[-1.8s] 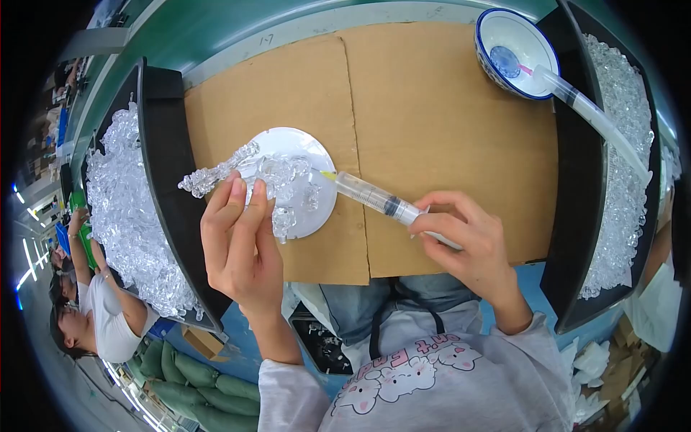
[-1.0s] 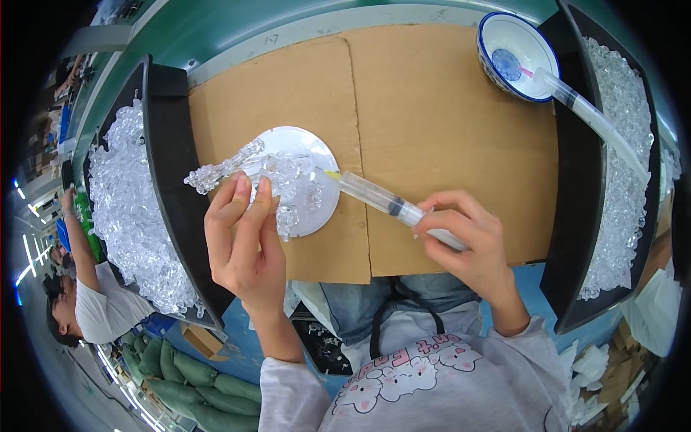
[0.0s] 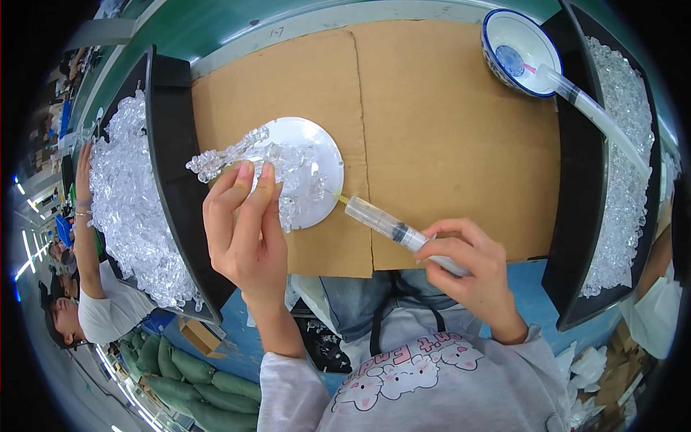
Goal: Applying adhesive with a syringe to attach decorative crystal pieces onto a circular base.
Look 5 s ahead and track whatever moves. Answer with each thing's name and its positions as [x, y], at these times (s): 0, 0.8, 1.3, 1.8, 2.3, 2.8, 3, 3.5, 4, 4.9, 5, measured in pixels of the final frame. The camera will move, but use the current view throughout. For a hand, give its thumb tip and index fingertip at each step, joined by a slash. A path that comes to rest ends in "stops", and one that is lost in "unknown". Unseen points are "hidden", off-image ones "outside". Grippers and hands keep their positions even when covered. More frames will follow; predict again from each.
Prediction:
syringe with yellow needle: [398, 232] [422, 221] [408, 212] [401, 226] [426, 216] [423, 214] [417, 213] [395, 197] [395, 199] [462, 206] [467, 202]
white round base with crystal cross: [293, 173] [287, 180] [273, 196] [266, 200] [228, 257] [227, 256] [221, 263] [212, 247] [209, 251] [146, 131] outside
left hand: [267, 187]/[268, 168] [279, 195]/[265, 171] [301, 236]/[262, 215] [307, 230]/[268, 208] [293, 202]/[271, 172] [290, 196]/[278, 164] [287, 195]/[278, 164] [283, 201]/[282, 167] [282, 200]/[282, 166] [317, 150]/[259, 116] [329, 102]/[276, 69]
right hand: [435, 261]/[425, 253] [449, 255]/[444, 244] [437, 247]/[437, 237] [428, 260]/[424, 249] [448, 249]/[449, 242] [446, 247]/[445, 239] [442, 245]/[440, 236] [429, 230]/[421, 219] [429, 232]/[419, 219] [480, 243]/[483, 232] [483, 240]/[488, 228]

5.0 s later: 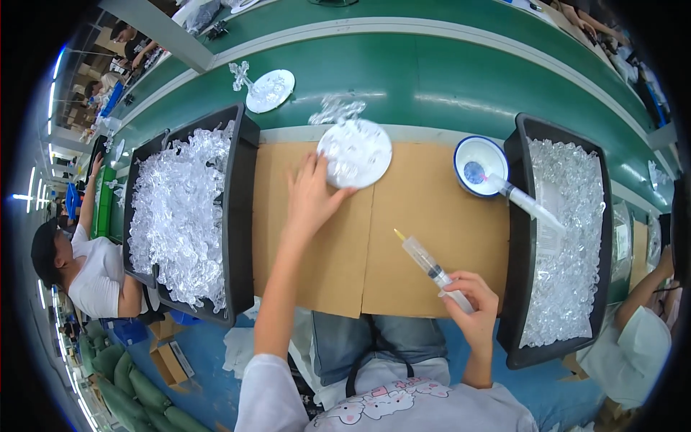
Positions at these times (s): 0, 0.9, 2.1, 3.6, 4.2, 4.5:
syringe with yellow needle: [435, 272] [455, 237] stops
white round base with crystal cross: [354, 153] [409, 105] stops
white round base with crystal cross: [270, 91] [304, 89] [306, 229] [304, 228] [317, 220] [319, 222]
tall clear crystal figurine: hidden hidden [217, 114] [371, 165] [371, 167] [366, 175]
left hand: [350, 191]/[320, 157] [285, 68]/[277, 68] [307, 288]/[301, 269] [326, 233]/[276, 190] [312, 213]/[290, 186] [312, 213]/[292, 189]
right hand: [445, 299]/[447, 288] [457, 267]/[464, 246] [209, 126]/[211, 112] [353, 184]/[357, 165] [356, 190]/[354, 166] [350, 195]/[350, 173]

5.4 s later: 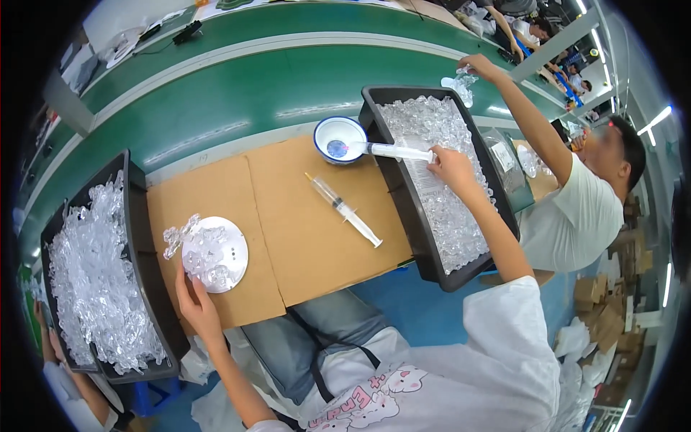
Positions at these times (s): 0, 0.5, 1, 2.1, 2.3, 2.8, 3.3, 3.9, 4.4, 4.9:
syringe with yellow needle: [342, 208] [342, 208] [342, 208] [342, 208] [343, 207] [302, 270] [289, 261] [289, 271] [295, 245] [277, 239]
small clear crystal piece: [431, 158] [328, 262] [242, 244] [238, 255] [236, 256] [232, 257] [234, 259] [234, 258] stops
left hand: [196, 280]/[185, 264] [240, 302]/[232, 287] [234, 281]/[224, 267] [240, 270]/[236, 271] [237, 271]/[234, 273] [233, 276]/[230, 273] [233, 277]/[231, 273] [234, 276]/[232, 273] [228, 284]/[218, 264] [208, 260]/[201, 241]
right hand: [430, 165]/[432, 153] [334, 260]/[327, 242] [240, 245]/[244, 236] [275, 252]/[273, 226] [354, 235]/[346, 209] [335, 283]/[321, 276] [323, 280]/[310, 273] [327, 290]/[313, 285] [331, 274]/[319, 266] [310, 268]/[298, 261]

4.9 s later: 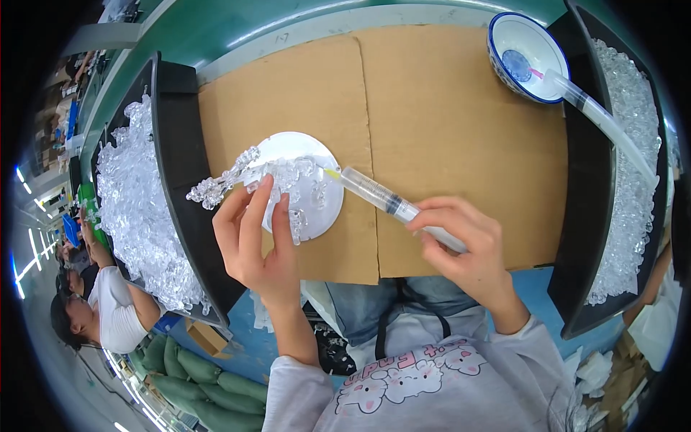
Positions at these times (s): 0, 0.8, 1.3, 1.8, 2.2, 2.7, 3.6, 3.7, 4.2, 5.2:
syringe with yellow needle: [395, 205] [396, 203] [452, 195] [464, 190] [461, 185] [487, 167] [446, 196] [438, 202] stops
white round base with crystal cross: [293, 186] [295, 185] [294, 185] [290, 187] [286, 182] [289, 31] [92, 155] stops
tall clear crystal figurine: [276, 174] [279, 173] [277, 175] [270, 180] [264, 176] [283, 4] [33, 175] stops
left hand: [279, 196]/[265, 177] [278, 192]/[267, 176] [287, 235]/[223, 227] [231, 190]/[222, 181] [220, 206]/[211, 195] [237, 2]/[224, 4] [308, 420]/[282, 420] [290, 426]/[262, 430] outside [318, 242]/[293, 218]
right hand: [430, 235]/[417, 224] [432, 234]/[421, 225] [474, 230]/[469, 220] [481, 220]/[478, 209] [482, 215]/[479, 204] [496, 201]/[494, 189] [512, 244]/[527, 216] [505, 261]/[517, 237] [483, 273]/[490, 250] [426, 240]/[421, 215]

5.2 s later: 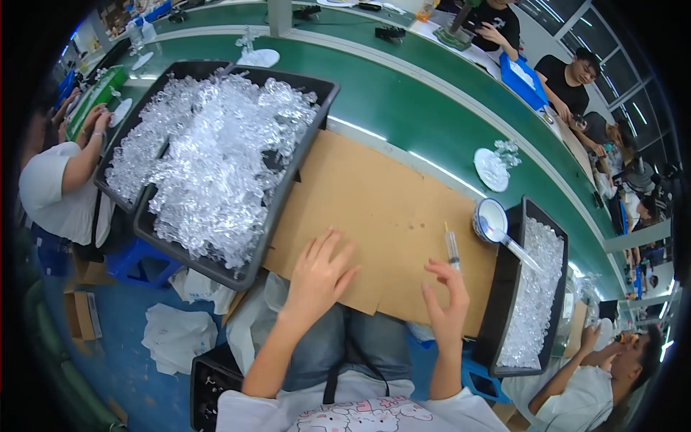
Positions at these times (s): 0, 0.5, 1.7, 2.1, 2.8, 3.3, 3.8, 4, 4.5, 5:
white round base with crystal cross: [259, 58] [259, 58] [353, 204] [344, 216] [344, 216] [344, 216] [335, 217] [334, 219] [339, 218] [340, 219]
tall clear crystal figurine: hidden hidden hidden hidden [372, 253] [418, 237] [407, 205] stops
left hand: [350, 268]/[348, 242] [346, 259]/[342, 236] [319, 249]/[314, 227] [319, 244]/[314, 222] [367, 263]/[357, 215] [386, 260]/[390, 240] [341, 251]/[341, 233] stops
right hand: [428, 281]/[432, 265] [357, 72]/[362, 65] [392, 159]/[391, 153] [261, 149]/[267, 134] [383, 243]/[370, 238] [404, 242]/[407, 224] [398, 200]/[403, 188] [397, 201]/[404, 186] [386, 211]/[395, 204] [387, 210]/[395, 200]

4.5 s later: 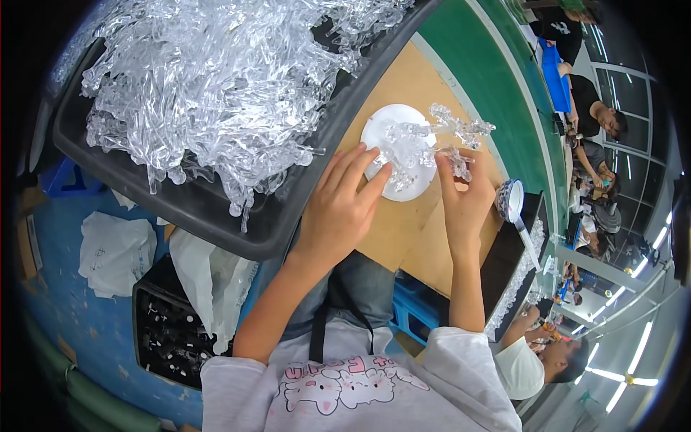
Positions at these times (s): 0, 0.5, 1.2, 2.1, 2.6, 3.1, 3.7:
white round base with crystal cross: [398, 152] [397, 153] hidden [396, 163] [417, 175] [417, 175] [407, 167]
tall clear crystal figurine: [453, 161] [452, 158] [459, 159] [420, 150] [448, 166] [448, 166] [430, 154]
small clear crystal piece: hidden hidden hidden [526, 268] [516, 290] [419, 177] [406, 183]
right hand: [441, 158]/[451, 154] [440, 157]/[448, 147] [452, 157]/[456, 150] [521, 270]/[526, 264] [519, 291]/[518, 281] [425, 188]/[421, 178] [409, 184]/[417, 177]

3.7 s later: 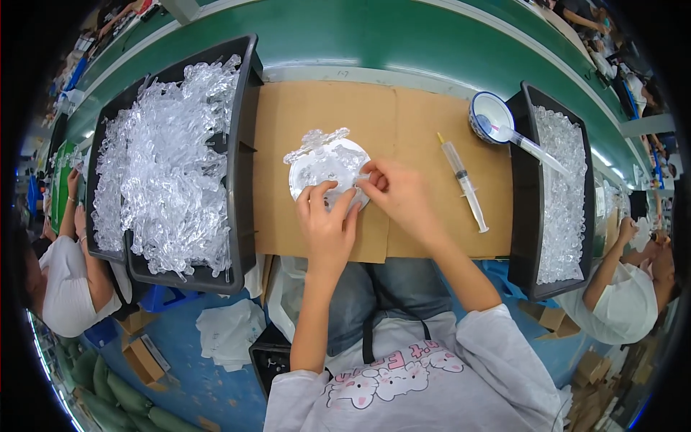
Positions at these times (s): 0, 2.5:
syringe with yellow needle: [464, 180] [413, 228]
left hand: [350, 204]/[352, 190] [337, 210]/[341, 198]
right hand: [360, 183]/[366, 171] [417, 263]/[415, 252]

